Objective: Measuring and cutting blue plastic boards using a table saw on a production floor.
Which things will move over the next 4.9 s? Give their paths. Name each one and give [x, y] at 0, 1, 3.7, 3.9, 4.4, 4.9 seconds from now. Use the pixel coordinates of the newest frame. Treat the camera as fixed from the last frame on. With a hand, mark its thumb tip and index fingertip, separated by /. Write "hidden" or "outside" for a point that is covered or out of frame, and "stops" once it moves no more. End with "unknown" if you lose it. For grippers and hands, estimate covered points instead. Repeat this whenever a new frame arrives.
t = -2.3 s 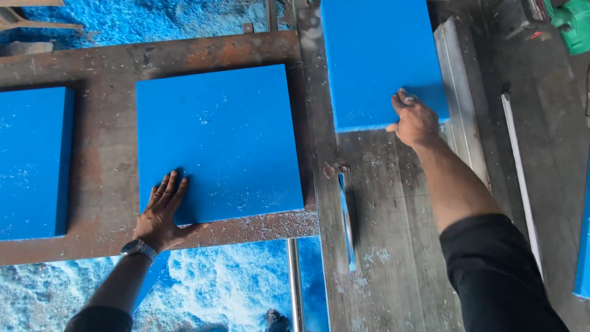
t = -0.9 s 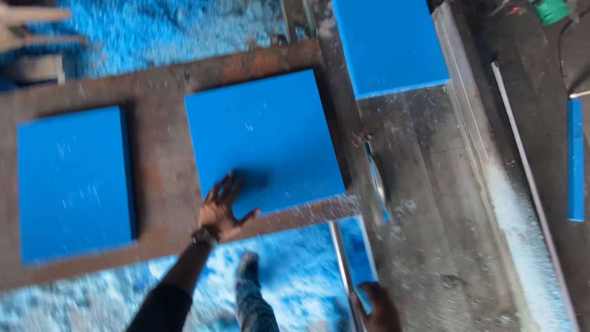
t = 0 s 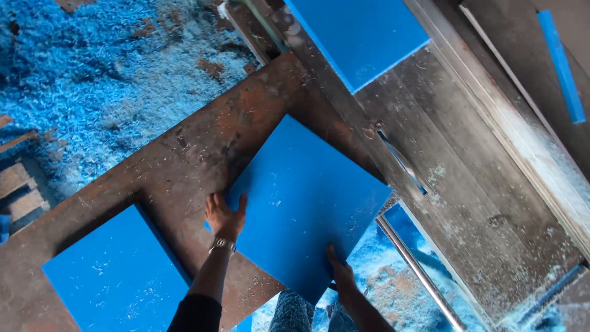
rectangular blue plastic board: [358, 23] [358, 23] [363, 47] [349, 41] [248, 115] [155, 279]
large square blue plastic board: [297, 207] [476, 313] [504, 203] stops
left hand: [245, 196]/[223, 193] [404, 287]/[391, 277] [303, 8]/[290, 22] [283, 8]/[275, 19] [199, 162]/[194, 172] outside

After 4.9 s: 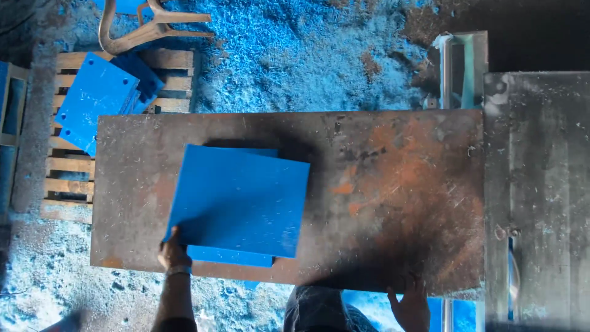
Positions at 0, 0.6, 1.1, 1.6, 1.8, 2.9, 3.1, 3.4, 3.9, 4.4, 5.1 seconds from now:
rectangular blue plastic board: [240, 201] [228, 212] stops
left hand: [173, 226]/[175, 230] [337, 270]/[331, 258] outside outside outside outside outside outside outside outside outside
right hand: [390, 289]/[406, 272] outside outside outside outside outside outside outside outside outside outside

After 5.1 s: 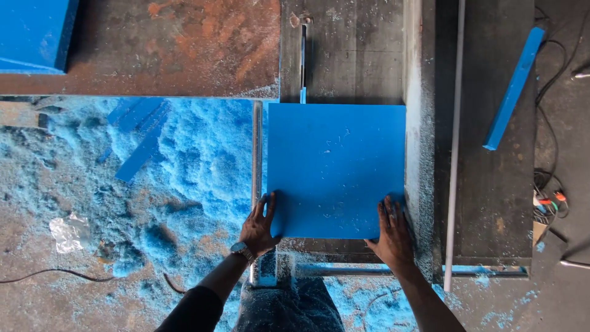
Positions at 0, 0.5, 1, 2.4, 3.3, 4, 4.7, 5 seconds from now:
large square blue plastic board: [336, 172] [335, 170] [336, 167] [336, 164] [335, 160] [336, 154] stops
left hand: [282, 235]/[270, 193] [283, 233]/[270, 191] [284, 235]/[271, 189] [277, 198]/[266, 180] [287, 230]/[273, 187] [280, 223]/[277, 182] [280, 217]/[276, 177] [319, 224]/[321, 188]
right hand: [364, 241]/[381, 200] [364, 242]/[380, 199] [365, 241]/[381, 197] [364, 236]/[380, 195] [349, 232]/[356, 188] [349, 229]/[357, 185] [349, 225]/[357, 180] [349, 223]/[358, 179]

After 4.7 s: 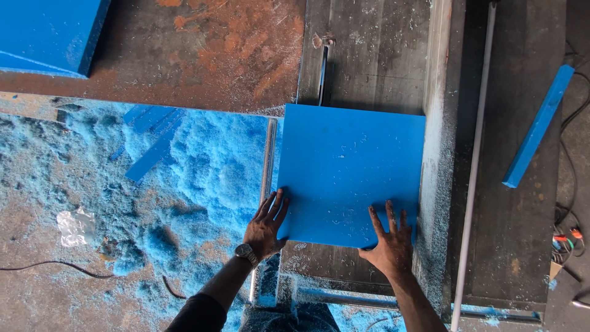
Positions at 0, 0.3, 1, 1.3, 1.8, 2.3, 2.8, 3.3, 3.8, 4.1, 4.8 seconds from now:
large square blue plastic board: [351, 177] [349, 176] [351, 173] [352, 173] [354, 172] [357, 169] [356, 161] [357, 155] [358, 143] [358, 134] [358, 116]
left hand: [287, 238]/[287, 198] [328, 250]/[331, 214] [355, 239]/[363, 202] [353, 232]/[362, 199] [352, 232]/[364, 198] [356, 227]/[364, 193] [356, 217]/[365, 187] [357, 213]/[366, 180] [357, 203]/[366, 169] [356, 191]/[365, 162] [358, 175]/[366, 146]
right hand: [358, 252]/[370, 207] [358, 251]/[371, 206] [355, 250]/[369, 203] [352, 249]/[368, 201] [351, 246]/[369, 199] [353, 243]/[371, 196] [353, 235]/[372, 189] [353, 229]/[372, 183] [354, 217]/[372, 172] [354, 210]/[372, 164] [357, 197]/[376, 154]

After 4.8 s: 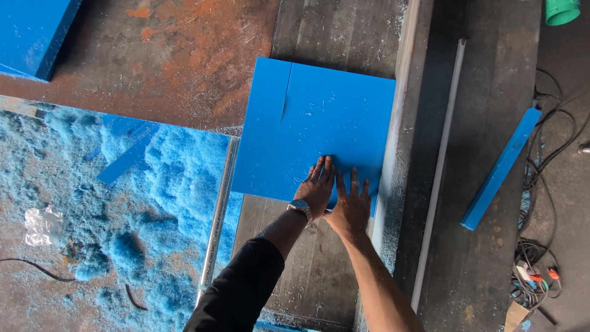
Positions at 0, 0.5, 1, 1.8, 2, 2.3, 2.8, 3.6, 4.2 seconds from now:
large square blue plastic board: [314, 135] [318, 125] [320, 110] [322, 86] [322, 79] [322, 75] [342, 53] outside outside
left hand: [322, 194]/[331, 165] [320, 186]/[333, 154] [329, 165]/[336, 138] [334, 140]/[340, 115] [334, 135]/[341, 110] [334, 130]/[340, 105] [341, 103]/[343, 79] [385, 65]/[383, 57] [278, 4]/[259, 1]
right hand: [318, 216]/[341, 175] [363, 215]/[395, 187] [364, 210]/[396, 183] [359, 208]/[396, 177] [357, 207]/[395, 176] [355, 207]/[394, 176] [354, 208]/[392, 176] [365, 214]/[390, 189] [365, 212]/[389, 186]

